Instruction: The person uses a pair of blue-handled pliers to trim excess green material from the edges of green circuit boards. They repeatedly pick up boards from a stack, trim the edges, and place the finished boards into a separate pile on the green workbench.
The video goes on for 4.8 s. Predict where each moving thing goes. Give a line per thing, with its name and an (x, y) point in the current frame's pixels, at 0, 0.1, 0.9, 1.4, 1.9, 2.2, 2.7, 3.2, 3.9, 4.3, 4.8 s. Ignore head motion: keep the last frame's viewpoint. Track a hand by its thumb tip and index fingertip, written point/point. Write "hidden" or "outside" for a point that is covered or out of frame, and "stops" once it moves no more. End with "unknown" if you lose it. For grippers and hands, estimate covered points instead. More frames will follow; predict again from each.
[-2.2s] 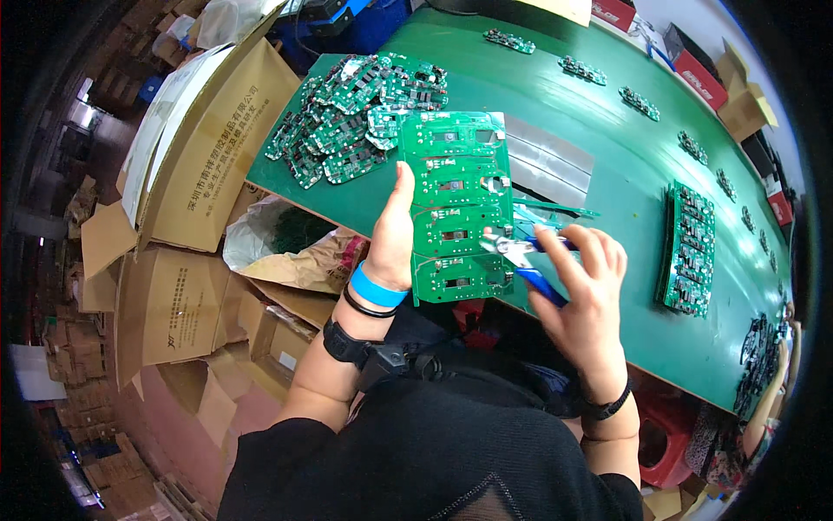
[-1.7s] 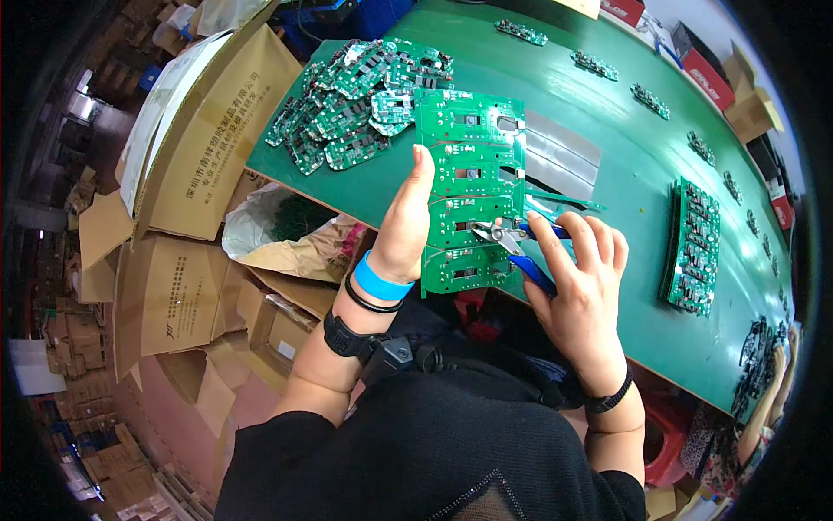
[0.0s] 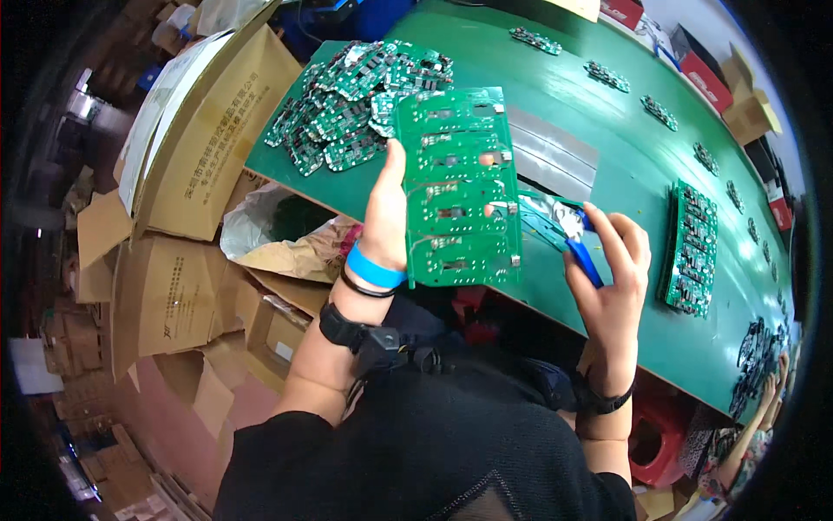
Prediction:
blue-handled pliers: (577, 232) (535, 265) (513, 263) (508, 262) (508, 263) (506, 260) (566, 232) (548, 232) (604, 278) stops
green four-board circuit panel: (458, 188) (460, 179) (463, 172) (459, 171) (457, 169) (453, 168) (437, 195) (459, 224) (491, 262) (483, 117) (549, 122)
left hand: (391, 138)/(472, 136) (394, 126)/(474, 128) (398, 113)/(485, 122) (397, 113)/(479, 126) (393, 110)/(478, 124) (386, 112)/(470, 121) (371, 139)/(453, 139) (403, 168)/(486, 167) (439, 182)/(522, 205) (463, 102)/(472, 66) (555, 117)/(568, 96)
right hand: (567, 263)/(583, 210) (548, 297)/(551, 235) (530, 300)/(525, 237) (528, 294)/(522, 231) (525, 294)/(519, 231) (525, 294)/(516, 232) (557, 257)/(574, 210) (549, 259)/(569, 211) (544, 261)/(555, 245) (561, 208)/(562, 206) (538, 214)/(551, 221)

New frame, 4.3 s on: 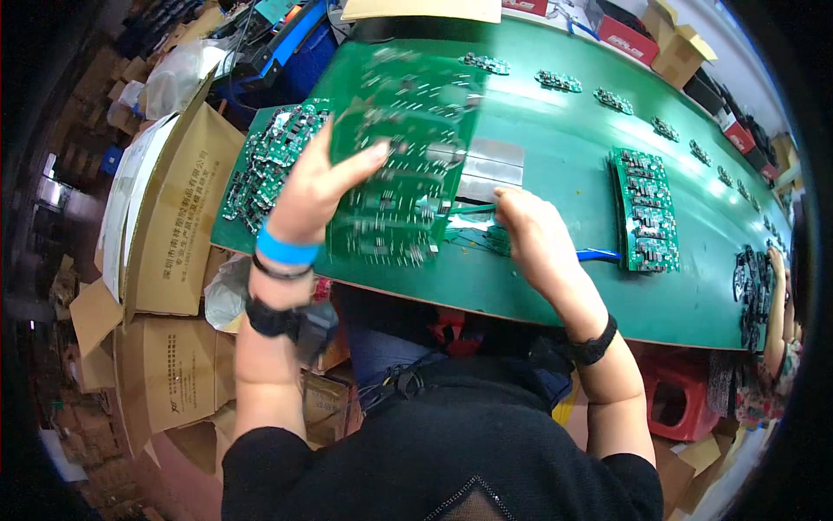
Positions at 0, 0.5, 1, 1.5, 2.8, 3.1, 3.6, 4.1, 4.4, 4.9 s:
green four-board circuit panel: (404, 156) (476, 137) (482, 140) (486, 141) (455, 154) (444, 148) (447, 151) (516, 66) (479, 102) (462, 135)
thin green edge strip: hidden hidden hidden hidden (470, 208) (466, 231) hidden hidden hidden hidden
left hand: (380, 149)/(384, 111) (480, 131)/(489, 106) (482, 133)/(494, 116) (501, 130)/(503, 117) (479, 115)/(482, 116) (466, 103)/(469, 103) (476, 105)/(482, 100) (457, 233)/(457, 191) (448, 258)/(461, 214) (454, 116)/(445, 95)
right hand: (505, 215)/(506, 213) (484, 227)/(498, 230) (470, 238)/(483, 239) (479, 240)/(482, 239) (534, 223)/(532, 213) (541, 206)/(549, 191) (493, 186)/(467, 157) (580, 84)/(579, 62) (524, 91)/(523, 76) (489, 123)/(493, 119)

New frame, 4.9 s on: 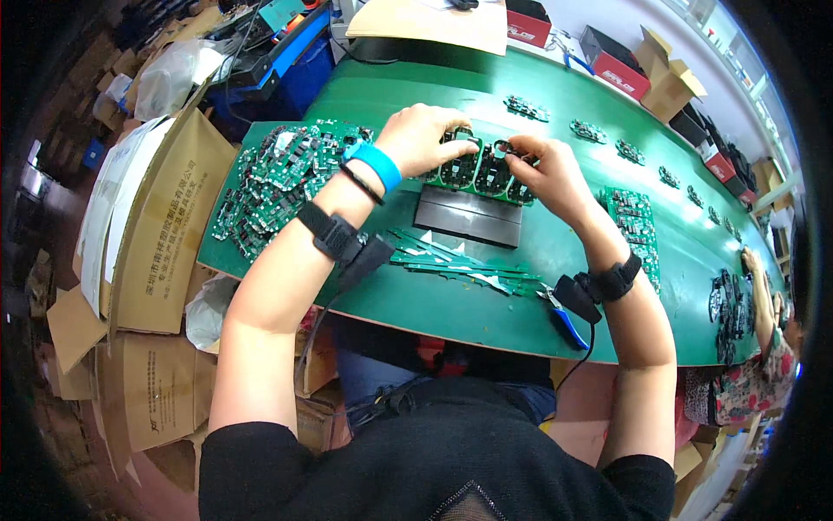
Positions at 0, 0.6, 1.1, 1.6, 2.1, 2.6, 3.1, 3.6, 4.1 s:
small green circuit board: hidden (458, 154) (466, 73) (502, 81) stops
small green circuit board: hidden (427, 161) (438, 104) (451, 103) (407, 71) (440, 75) stops
small green circuit board: hidden (497, 169) (533, 203) (547, 224) (546, 211) (549, 152) (418, 73) (432, 77) (348, 82)
small green circuit board: hidden (525, 185) (551, 245) (552, 266) (554, 258) (561, 240) (553, 258) stops
left hand: (475, 150)/(466, 126) (472, 134)/(457, 127) (445, 71)/(433, 72) (444, 67)/(425, 66) (396, 47)/(386, 58) (540, 176)/(564, 145) (413, 65)/(408, 58) (426, 66)/(422, 56) (331, 75)/(324, 78)
right hand: (509, 162)/(511, 157) (505, 146)/(510, 151) (537, 196)/(534, 180) (540, 228)/(538, 213) (546, 220)/(545, 206) (573, 196)/(578, 177) (548, 217)/(546, 212) stops

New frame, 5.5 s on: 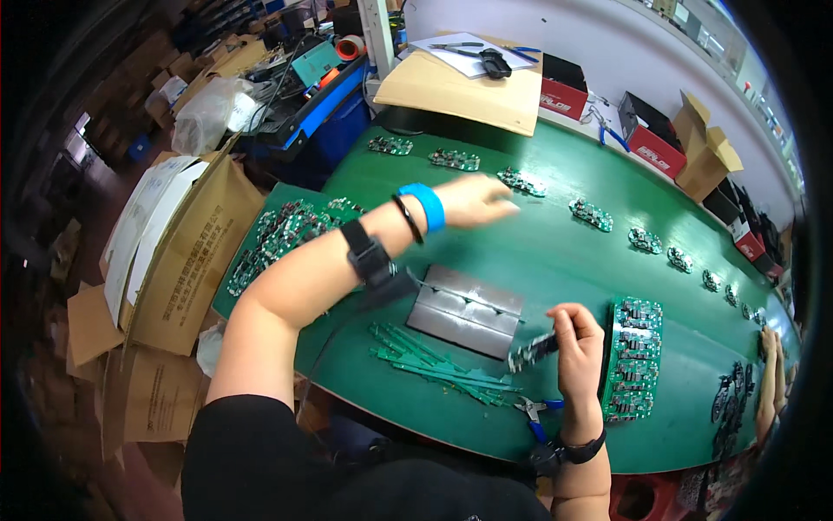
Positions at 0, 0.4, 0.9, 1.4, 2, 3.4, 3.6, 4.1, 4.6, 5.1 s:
blue-handled pliers: (535, 413) (535, 413) (535, 413) (535, 413) (535, 413) (536, 400) (573, 406) (457, 385) (448, 376) (451, 376)
green four-board circuit panel: (634, 359) (634, 359) (634, 359) (629, 352) (632, 336) (370, 336) (369, 344) (388, 380) (397, 392) (399, 394)
small green circuit board: (534, 352) (448, 251) (317, 229) (295, 225) hidden hidden hidden hidden hidden hidden
toothed green edge strip: (469, 301) (469, 301) (471, 293) (453, 337) stops
left hand: (508, 221)/(508, 192) (438, 274)/(449, 258) (310, 241)/(321, 217) (306, 245)/(304, 218) (388, 335)/(391, 318) (321, 313)/(365, 307) (313, 317)/(365, 311) (353, 360)/(388, 343) (369, 378)/(394, 351) (372, 385)/(397, 355)
right hand: (552, 316)/(548, 318) (534, 321)/(537, 298) (528, 320)/(526, 313) (598, 376)/(625, 347) (605, 378)/(658, 343) (538, 429)/(571, 395) (565, 423)/(580, 403) (467, 410)/(477, 368) (460, 397)/(466, 357) (466, 397)/(468, 358)

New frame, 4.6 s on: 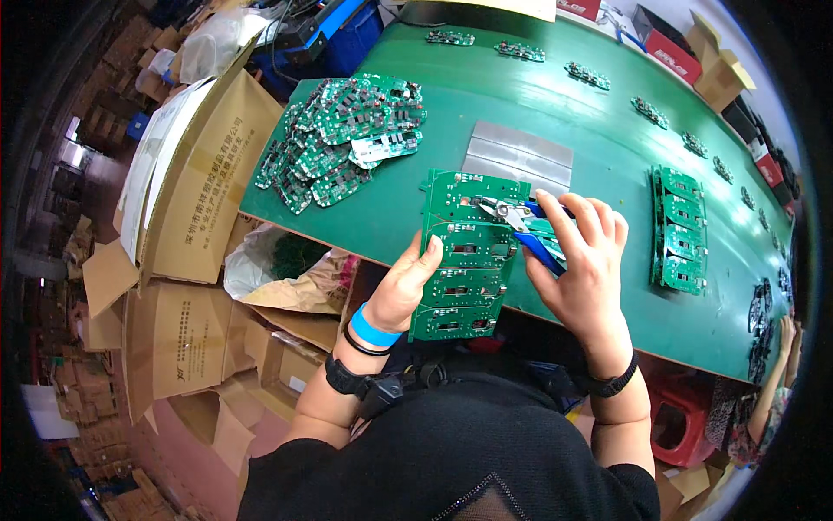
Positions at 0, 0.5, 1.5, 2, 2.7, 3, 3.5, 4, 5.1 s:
blue-handled pliers: (525, 224) (527, 226) (531, 225) (557, 224) (532, 250) (545, 255) (517, 248) (519, 249) (528, 242)
green four-board circuit panel: (466, 257) (470, 257) (473, 257) (451, 253) (445, 249) (458, 238) (472, 243) stops
left hand: (436, 235)/(460, 210) (441, 240)/(465, 211) (446, 239)/(470, 216) (407, 220)/(454, 211) (393, 210)/(461, 199) (400, 201)/(470, 203) (428, 209)/(475, 202) (425, 207)/(474, 199) (417, 205)/(469, 202)
right hand: (538, 253)/(545, 195) (543, 255)/(546, 199) (545, 256)/(549, 200) (562, 248)/(574, 203) (539, 273)/(548, 229) (551, 280)/(561, 226) (532, 280)/(538, 219) (534, 281)/(537, 221) (537, 273)/(543, 219)

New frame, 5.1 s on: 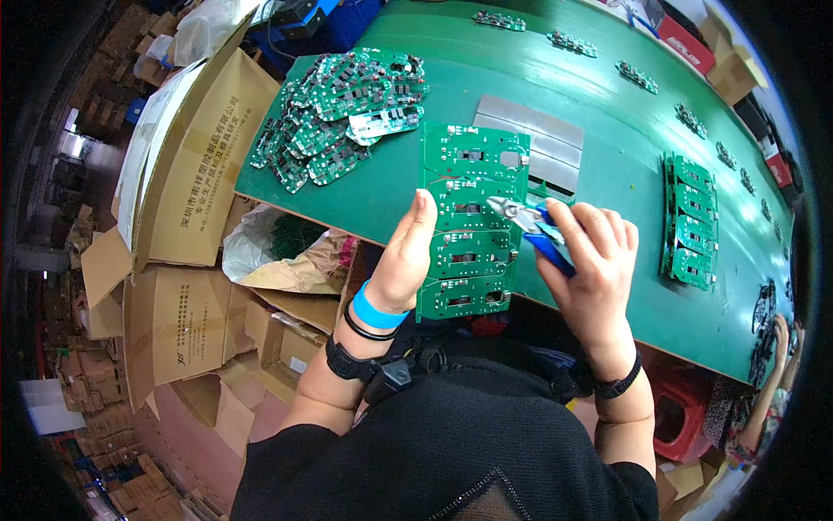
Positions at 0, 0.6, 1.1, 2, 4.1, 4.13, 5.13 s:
blue-handled pliers: (536, 227) (543, 230) (518, 251) (515, 248) (519, 275) stops
green four-board circuit panel: (471, 223) (449, 226) (464, 206) (464, 203) (470, 189) stops
left hand: (418, 184)/(473, 181) (394, 183)/(469, 173) (407, 160)/(475, 158) (406, 157)/(466, 149) (415, 143)/(476, 139) (412, 143)/(476, 139) (405, 140)/(478, 137)
right hand: (544, 259)/(553, 203) (547, 258)/(559, 208) (534, 280)/(537, 219) (532, 279)/(534, 218) (542, 306)/(538, 248) stops

